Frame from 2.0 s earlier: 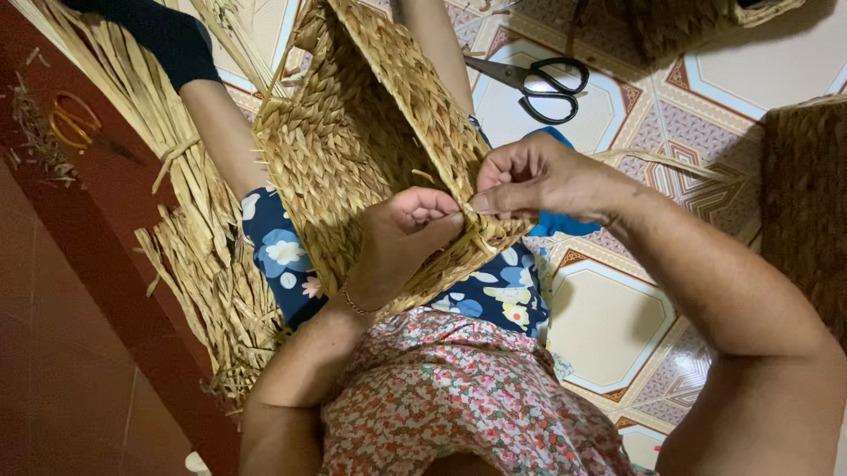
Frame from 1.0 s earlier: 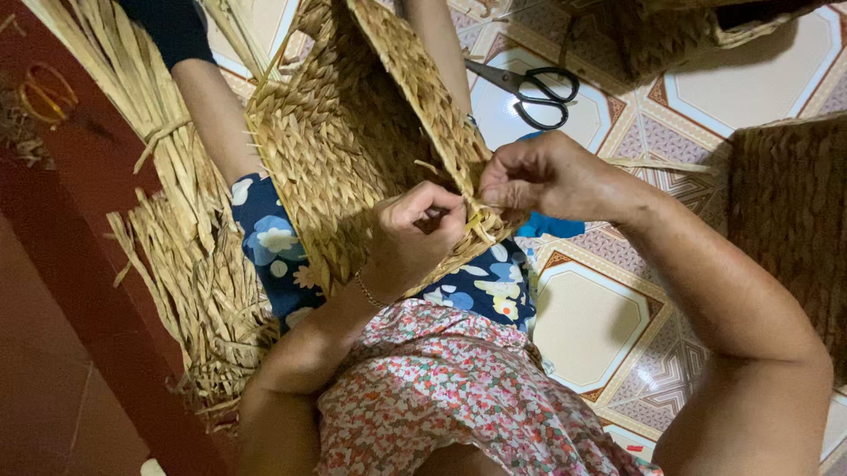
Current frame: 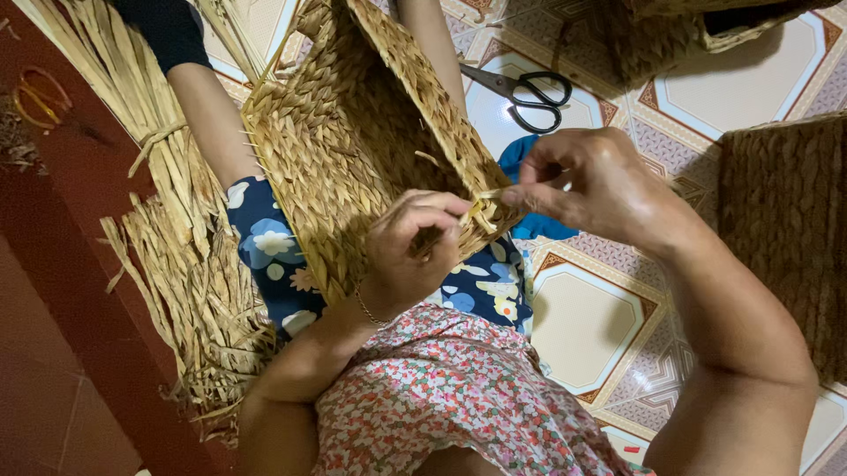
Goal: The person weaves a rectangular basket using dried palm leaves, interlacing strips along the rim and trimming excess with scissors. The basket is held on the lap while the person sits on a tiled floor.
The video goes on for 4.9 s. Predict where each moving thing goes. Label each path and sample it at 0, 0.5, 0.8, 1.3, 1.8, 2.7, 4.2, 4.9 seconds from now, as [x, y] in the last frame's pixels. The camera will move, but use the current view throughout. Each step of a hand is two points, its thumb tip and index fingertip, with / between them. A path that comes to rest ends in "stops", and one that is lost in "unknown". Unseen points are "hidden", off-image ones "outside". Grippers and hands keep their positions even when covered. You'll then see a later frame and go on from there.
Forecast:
unfinished rectangular woven basket: [363, 143] [367, 147] [371, 142] [378, 128] [382, 123] [374, 148] [369, 132] [368, 129]
long dried palm leaf strip: [500, 194] [534, 209] [552, 213] [462, 252] [376, 194] [229, 99] [253, 192] [268, 181]
left hand: [455, 223]/[449, 221] [480, 204]/[469, 195] [481, 193]/[472, 198] [501, 195]/[487, 157] [386, 141]/[398, 137] [14, 106]/outside [459, 103]/[452, 89] [487, 118]/[486, 108]
right hand: [511, 199]/[532, 194] [547, 226]/[579, 233] [488, 272]/[524, 292] [449, 284]/[455, 244] [514, 164]/[529, 157] [529, 122]/[538, 117] [511, 132]/[523, 124] [509, 130]/[537, 128]

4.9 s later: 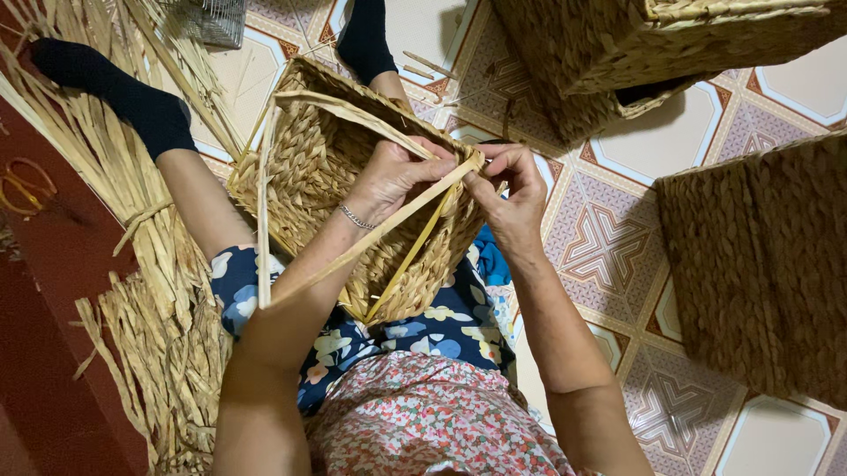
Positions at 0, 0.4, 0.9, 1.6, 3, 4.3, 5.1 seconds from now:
unfinished rectangular woven basket: [351, 182] [350, 183] [353, 182] [352, 182] [371, 176] stops
long dried palm leaf strip: [263, 231] [267, 225] [270, 227] [267, 233] [544, 280] [485, 211] [464, 249]
left hand: [449, 167]/[448, 160] [453, 164]/[450, 162] [455, 173]/[451, 167] [458, 163]/[460, 166] [466, 175]/[465, 154] [465, 191]/[456, 193] [473, 184]/[459, 182]
right hand: [468, 174]/[491, 172] [470, 178]/[479, 171] [468, 188]/[477, 175] [470, 184]/[480, 174] [616, 381]/[632, 376] [495, 229]/[510, 246] [490, 224]/[476, 231]

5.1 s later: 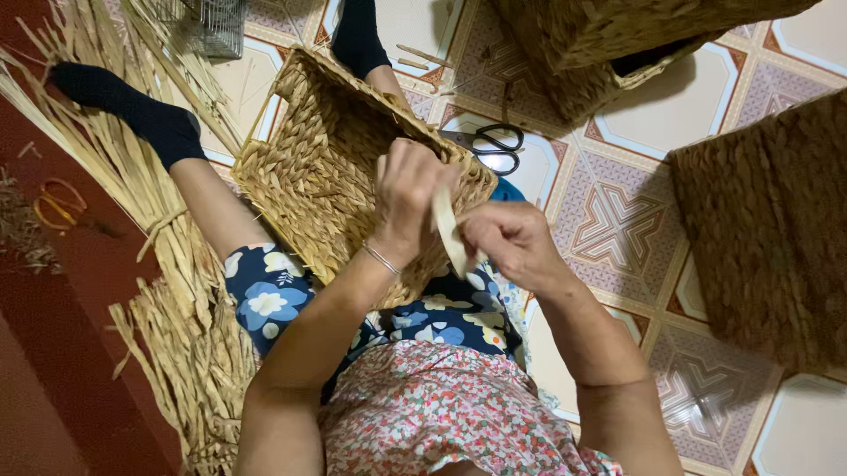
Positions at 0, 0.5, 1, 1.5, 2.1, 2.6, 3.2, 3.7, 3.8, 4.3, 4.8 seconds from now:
unfinished rectangular woven basket: [355, 169] [350, 179] [344, 177] [344, 174] [346, 181] [338, 174] [336, 173] [336, 172] [336, 173] [336, 172] [343, 170]
long dried palm leaf strip: [453, 238] [393, 153] [220, 106] [237, 137] [218, 185] [289, 129] [274, 233] [282, 243] [275, 238] [279, 226] [297, 210]
left hand: [460, 171]/[446, 169] [377, 120]/[391, 129] [109, 78]/[113, 82] [52, 108]/[58, 109] [66, 190]/[79, 187] [363, 141]/[380, 150] [439, 169]/[429, 154] [437, 175]/[430, 160] [438, 175]/[430, 157] [437, 167]/[442, 157] [446, 177]/[452, 166]
right hand: [475, 210]/[463, 219] [462, 171]/[463, 143] [457, 181]/[464, 146] [464, 181]/[470, 148] [461, 184]/[469, 151] [461, 184]/[467, 148] [454, 184]/[476, 175] [454, 193]/[462, 182] [452, 192]/[460, 181] [450, 189]/[458, 178] [477, 195]/[487, 196]

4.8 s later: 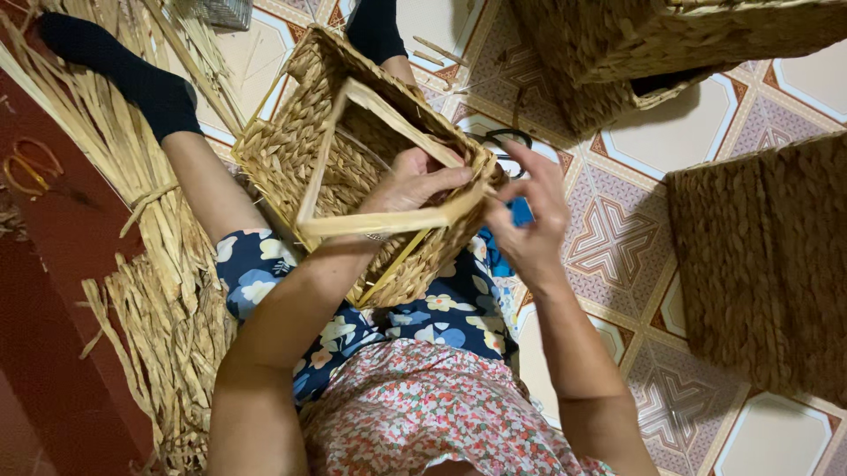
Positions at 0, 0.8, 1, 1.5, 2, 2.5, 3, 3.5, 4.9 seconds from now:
unfinished rectangular woven basket: [360, 161] [370, 161] [376, 157] [377, 155] [370, 154] [354, 161] [351, 160] [357, 150] [353, 145]
long dried palm leaf strip: [311, 198] [542, 272] [533, 262] [472, 192] [470, 204] [431, 249] [362, 151] [244, 123] [292, 182]
left hand: [464, 176]/[469, 166] [458, 174]/[462, 167] [464, 181]/[461, 154] [456, 188]/[457, 147] [447, 189]/[461, 165] [455, 186]/[449, 183] [303, 131]/[326, 135] [97, 113]/[102, 105] [402, 133]/[401, 129]
right hand: [494, 197]/[504, 198] [639, 360]/[659, 379] [596, 293]/[606, 280] [477, 209]/[487, 221] [473, 227]/[478, 246] [486, 189]/[481, 179] [459, 161]/[465, 141] [470, 111]/[474, 78] [463, 155]/[483, 93]

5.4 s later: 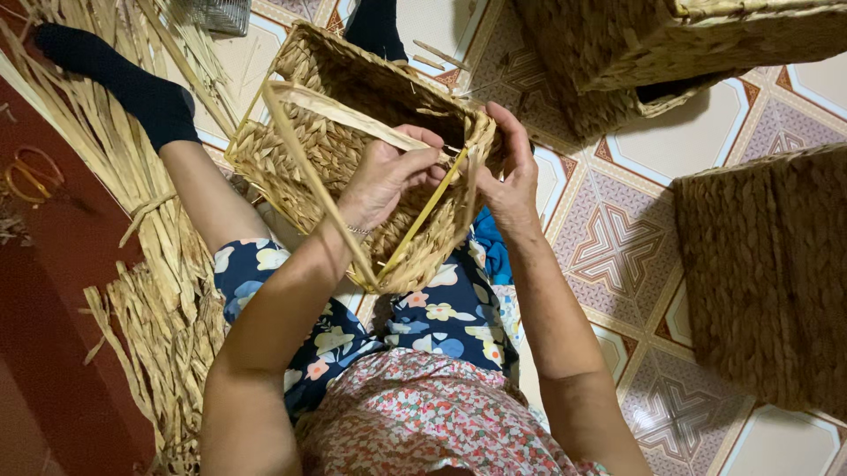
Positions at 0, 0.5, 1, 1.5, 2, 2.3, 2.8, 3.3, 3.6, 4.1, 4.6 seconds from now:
unfinished rectangular woven basket: [360, 153] [353, 156] [351, 154] [355, 150] [353, 155] [356, 156] [364, 153] [372, 150] [366, 151] [354, 152] [344, 163]
long dried palm leaf strip: [311, 178] [320, 156] [360, 142] [322, 150] [330, 194] [429, 248] [540, 263] [506, 248] [474, 184] [462, 208] [446, 270]
left hand: [433, 153]/[433, 141] [443, 161]/[437, 148] [450, 165]/[441, 152] [446, 158]/[449, 144] [449, 158]/[448, 157] [458, 168]/[456, 159] [458, 165]/[460, 150] [458, 172]/[458, 135] [452, 182]/[462, 128] [453, 166]/[448, 153] [446, 206]/[452, 167]
right hand: [464, 160]/[491, 109] [458, 161]/[492, 108] [458, 169]/[489, 115] [471, 168]/[496, 161] [478, 185]/[483, 186] [554, 226]/[564, 234] [609, 342]/[625, 356] [520, 227]/[517, 208] [472, 192]/[480, 207] [463, 229]/[463, 246] [513, 189]/[507, 200]

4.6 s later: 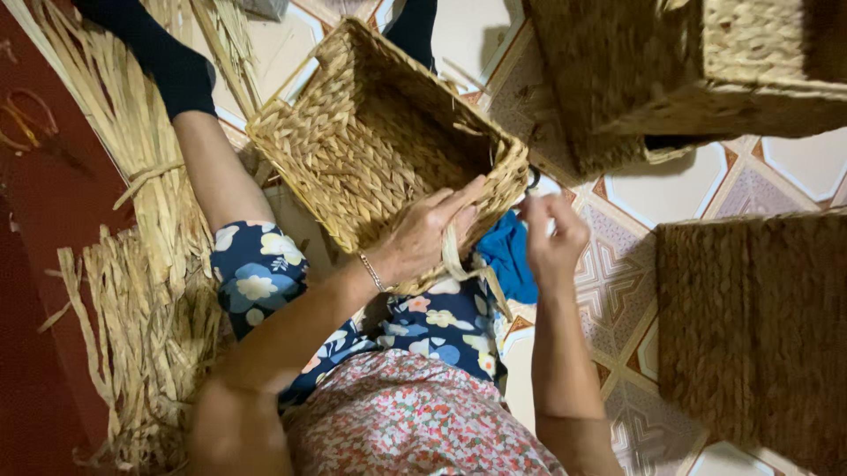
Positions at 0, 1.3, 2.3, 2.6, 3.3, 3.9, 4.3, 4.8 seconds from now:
long dried palm leaf strip: [470, 271] [446, 248] stops
large black scissors: [531, 176] [606, 196] [549, 171] [556, 181] [554, 175] [501, 162] [506, 168] [561, 165]
left hand: [473, 211]/[485, 174] [456, 155]/[456, 161] [464, 163]/[460, 169] [461, 168]/[458, 178] [459, 124]/[458, 131] [458, 131]/[452, 138] [448, 132]/[451, 138] [473, 138]/[469, 146]
right hand: [534, 205]/[525, 215] [609, 197]/[598, 182] [536, 148]/[565, 195] [557, 170]/[590, 214] [591, 156]/[591, 218] [510, 134]/[555, 197] [505, 160]/[544, 202] [592, 157]/[592, 201]

